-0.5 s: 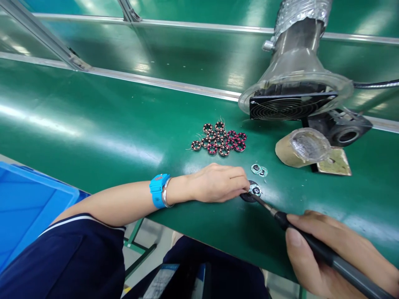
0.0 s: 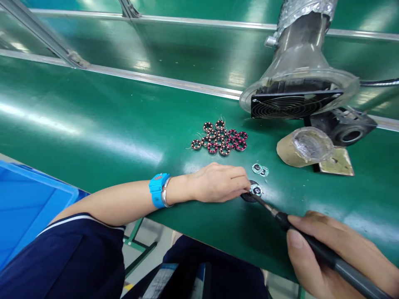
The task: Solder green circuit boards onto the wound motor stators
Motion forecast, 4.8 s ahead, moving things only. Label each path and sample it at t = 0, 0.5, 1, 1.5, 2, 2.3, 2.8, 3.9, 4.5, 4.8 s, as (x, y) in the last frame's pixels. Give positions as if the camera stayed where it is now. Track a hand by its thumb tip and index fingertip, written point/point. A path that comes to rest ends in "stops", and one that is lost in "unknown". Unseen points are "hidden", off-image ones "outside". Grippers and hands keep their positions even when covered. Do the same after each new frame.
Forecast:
black and gray soldering iron: (319, 248) (314, 226) (286, 217) (280, 225) (340, 239) (328, 242) (322, 239) (323, 240) (321, 239) (333, 241)
right hand: (291, 226)/(288, 222) (285, 204)/(289, 187) (261, 193)/(258, 183) (264, 200)/(255, 189) (310, 221)/(310, 195) (307, 229)/(299, 220) (297, 222)/(289, 216) (299, 225)/(290, 218) (301, 226)/(294, 219) (308, 228)/(303, 216)

